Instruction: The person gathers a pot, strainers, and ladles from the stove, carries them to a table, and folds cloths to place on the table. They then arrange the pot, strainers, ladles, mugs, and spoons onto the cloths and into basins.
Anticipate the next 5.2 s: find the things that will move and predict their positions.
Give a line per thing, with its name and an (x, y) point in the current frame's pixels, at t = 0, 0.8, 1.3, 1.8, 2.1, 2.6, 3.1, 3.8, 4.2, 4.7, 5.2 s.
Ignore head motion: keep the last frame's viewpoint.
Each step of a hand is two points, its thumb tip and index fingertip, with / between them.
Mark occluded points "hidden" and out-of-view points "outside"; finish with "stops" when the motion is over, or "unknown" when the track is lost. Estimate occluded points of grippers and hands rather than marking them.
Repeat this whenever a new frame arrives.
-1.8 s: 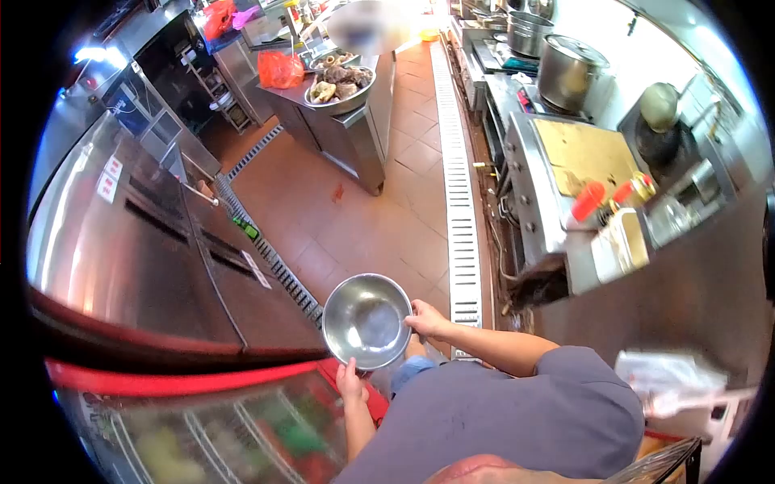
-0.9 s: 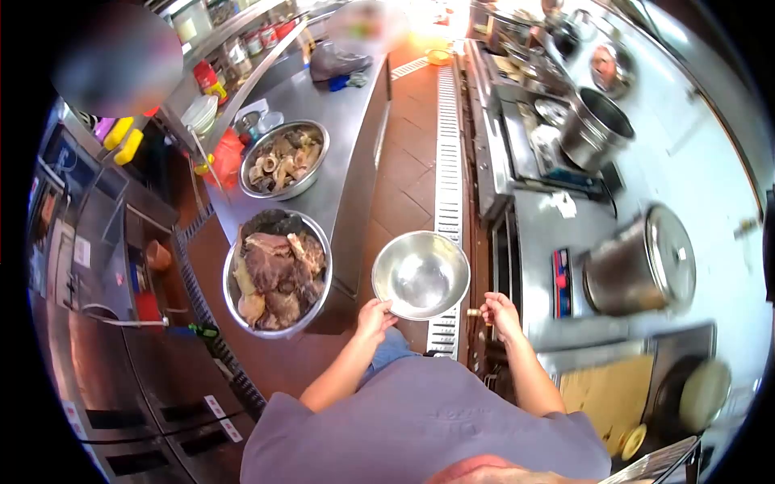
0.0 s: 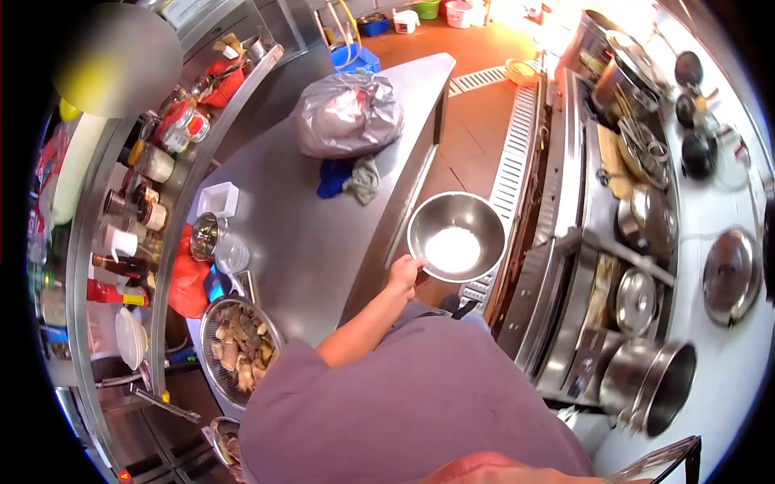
steel mixing bowl: (457, 237) (274, 180) hidden hidden hidden hidden hidden hidden hidden hidden hidden
small strainer with long flat wooden handle: hidden (644, 131) (644, 131) (644, 131) (644, 131) (648, 122) (673, 145) (699, 311) (698, 328) (671, 383) hidden
long thin dark-handled metal utensil: hidden hidden hidden hidden (630, 116) (630, 116) (630, 111) (723, 230) (704, 312) hidden hidden
left hand: (422, 259)/(421, 259) (310, 189)/(306, 201) (430, 112)/(433, 122) (493, 83)/(492, 86) (559, 78)/(556, 80) (618, 128)/(617, 131) (616, 98)/(615, 100) (707, 179)/(707, 178) (705, 288)/(706, 290) (672, 243)/(674, 250) (620, 109)/(619, 110)
right hand: (505, 357)/(503, 360) (566, 192)/(565, 194) (603, 160)/(601, 161) (630, 114)/(622, 113) (620, 120)/(617, 116) (633, 105)/(634, 108) (643, 119)/(646, 126) (684, 272)/(684, 280) (689, 301)/(689, 302) (685, 388)/(680, 379) (661, 236)/(659, 234)

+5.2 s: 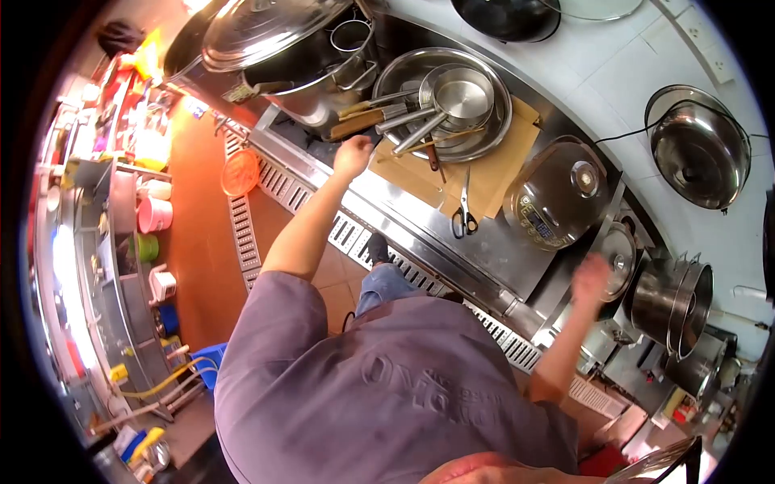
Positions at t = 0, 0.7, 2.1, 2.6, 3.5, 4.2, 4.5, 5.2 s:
steel ladle with tubular handle: (454, 105) (454, 106) (694, 330) (686, 332) (683, 340) stops
steel ladle with tubular handle: (430, 106) (430, 106) (711, 246) (699, 319) (689, 314) stops
pair of perforated noodle baskets with wooden handles: (350, 36) (350, 36) (350, 36) (350, 36) (350, 36) (350, 36) (359, 33) (329, 35)
large round mesh skimmer with wooden handle: (291, 75) (291, 75) (291, 75) (291, 75) (291, 75) (291, 75) (291, 75) (304, 88)
left hand: (370, 147)/(367, 142) (396, 145)/(383, 146) (692, 281)/(686, 279) (709, 323)/(704, 324) (677, 242)/(673, 237) (245, 190)/(248, 193) (239, 231)/(241, 232) (296, 102)/(290, 104)
right hand: (607, 267)/(599, 258) (408, 139)/(425, 143) (684, 357)/(682, 356) (688, 354)/(683, 351) (537, 350)/(529, 342) (349, 2)/outside outside outside

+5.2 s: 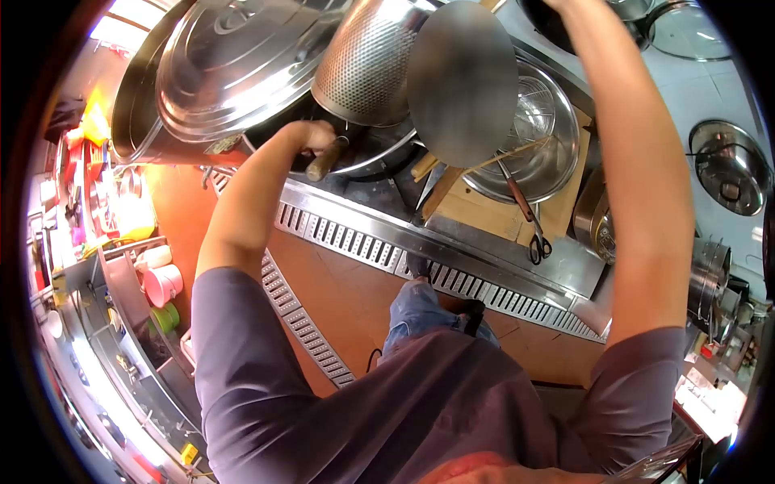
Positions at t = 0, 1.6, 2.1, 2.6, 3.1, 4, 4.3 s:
pair of perforated noodle baskets with wooden handles: (394, 67) (664, 394) (733, 353) (731, 284) (727, 284) stops
large round mesh skimmer with wooden handle: (345, 139) (605, 242) (753, 248) (692, 349) (703, 370) (730, 340) (730, 335)
left hand: (339, 159)/(328, 162) (405, 469)/(399, 406) (651, 401)/(665, 378) (632, 444)/(635, 436) (656, 430)/(663, 425) (692, 378)/(698, 376) (694, 374)/(701, 371)
right hand: outside (686, 426)/(691, 423) (731, 387)/(733, 390) (747, 308)/(745, 304) (729, 313)/(727, 309) (704, 371)/(705, 364) (706, 365)/(706, 358)

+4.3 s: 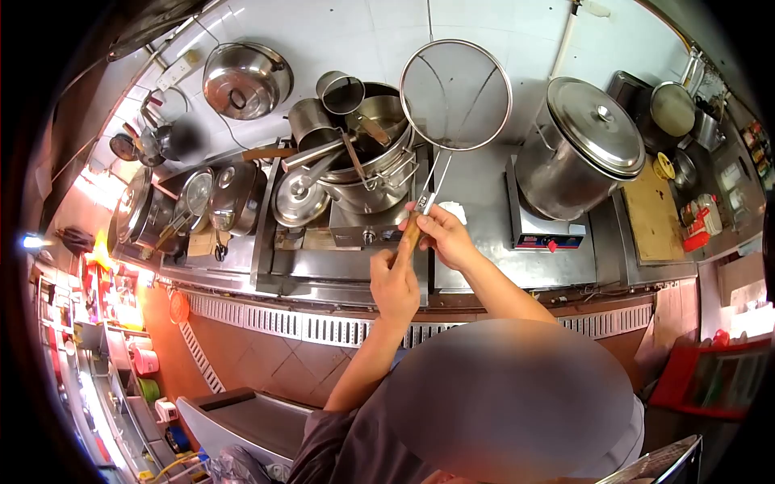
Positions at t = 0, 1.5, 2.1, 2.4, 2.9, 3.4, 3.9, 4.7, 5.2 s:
large round mesh skimmer with wooden handle: (453, 109) (430, 178) (380, 87) (379, 93) (398, 107) stops
round steel stockpot lid: (596, 126) (596, 126) (596, 126) (596, 126) (596, 126) (591, 125) (690, 193) (601, 135) (602, 129)
left hand: (406, 263)/(405, 240) (430, 284)/(424, 271) (393, 297)/(388, 287) (370, 300)/(369, 294) (351, 298)/(352, 294) (365, 332)/(362, 328) (376, 343)/(377, 343) (389, 363)/(388, 365) (331, 304)/(335, 308)
right hand: (420, 216)/(408, 207) (464, 245)/(474, 236) (388, 113)/(393, 127) (387, 106)/(394, 120) (478, 102)/(485, 108) (594, 112)/(601, 118) (699, 196)/(700, 191) (608, 124)/(611, 121) (533, 117)/(538, 112)

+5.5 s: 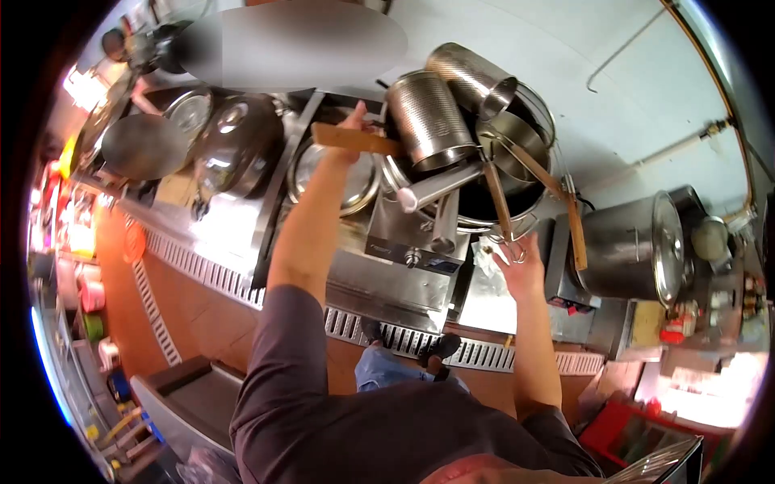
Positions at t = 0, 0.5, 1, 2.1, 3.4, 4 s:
small strainer with long flat wooden handle: (363, 142) (401, 168) (493, 456) (663, 432) (710, 378) (710, 384)
steel ladle with tubular handle: (447, 218) (461, 248) (530, 448) (641, 459) (708, 380) (706, 399)
steel ladle with tubular handle: (503, 155) (520, 169) (587, 345) (658, 439) (712, 358) (709, 388)
pair of perforated noodle baskets with wooden handles: (448, 102) (475, 123) (555, 345) (672, 424) (713, 358) (713, 379)
large round mesh skimmer with wooden handle: (545, 133) (566, 161) (621, 332) (663, 444) (716, 355) (714, 384)
steel stockpot with side handles: (472, 163) (486, 173) (553, 350) (654, 429) (707, 360) (706, 383)
steel stockpot with side handles: (460, 225) (449, 234) (502, 346) (637, 423) (698, 358) (696, 382)
left hand: (360, 109)/(371, 114) (418, 143)/(422, 114) (518, 324)/(520, 288) (671, 402)/(671, 401) (708, 357)/(708, 354) (713, 367)/(713, 366)
right hand: (535, 236)/(519, 235) (536, 246)/(527, 243) (581, 391)/(579, 376) (641, 461)/(641, 459) (708, 368)/(708, 366) (700, 402)/(699, 402)

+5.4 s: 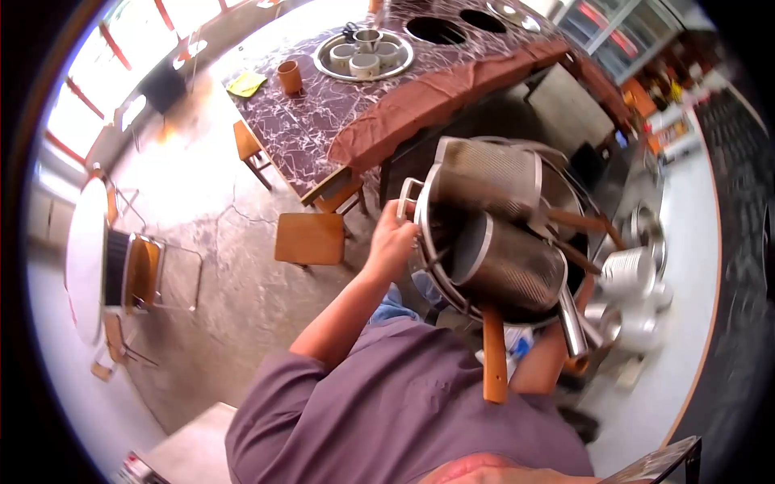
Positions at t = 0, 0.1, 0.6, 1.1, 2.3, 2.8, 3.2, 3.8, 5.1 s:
small strainer with long flat wooden handle: (494, 342) (526, 287) (574, 108) (557, 36) (484, 19) (480, 22) outside (502, 8) (491, 12)
steel ladle with tubular handle: (587, 329) (610, 297) (633, 169) (582, 35) (458, 7) (452, 6) outside (527, 14) (512, 38)
steel ladle with tubular handle: (547, 224) (569, 187) (595, 95) (534, 6) outside outside outside outside (494, 14)
pair of perforated noodle baskets with wooden handles: (499, 223) (527, 188) (568, 79) (516, 9) (440, 20) (438, 17) outside outside outside
large round mesh skimmer with wooden handle: (557, 163) (575, 142) (599, 76) outside outside outside outside outside (493, 4)
steel stockpot with side handles: (503, 232) (530, 203) (568, 96) (518, 19) (439, 13) (440, 11) outside (488, 0) (485, 20)
steel stockpot with side handles: (478, 257) (498, 234) (532, 117) (515, 43) (451, 15) stops
left hand: (416, 226)/(416, 208) (450, 190)/(450, 176) (517, 74)/(517, 70) (487, 24)/(483, 22) (460, 28)/(456, 27) (461, 23)/(458, 23) outside outside (465, 2)/(463, 4)

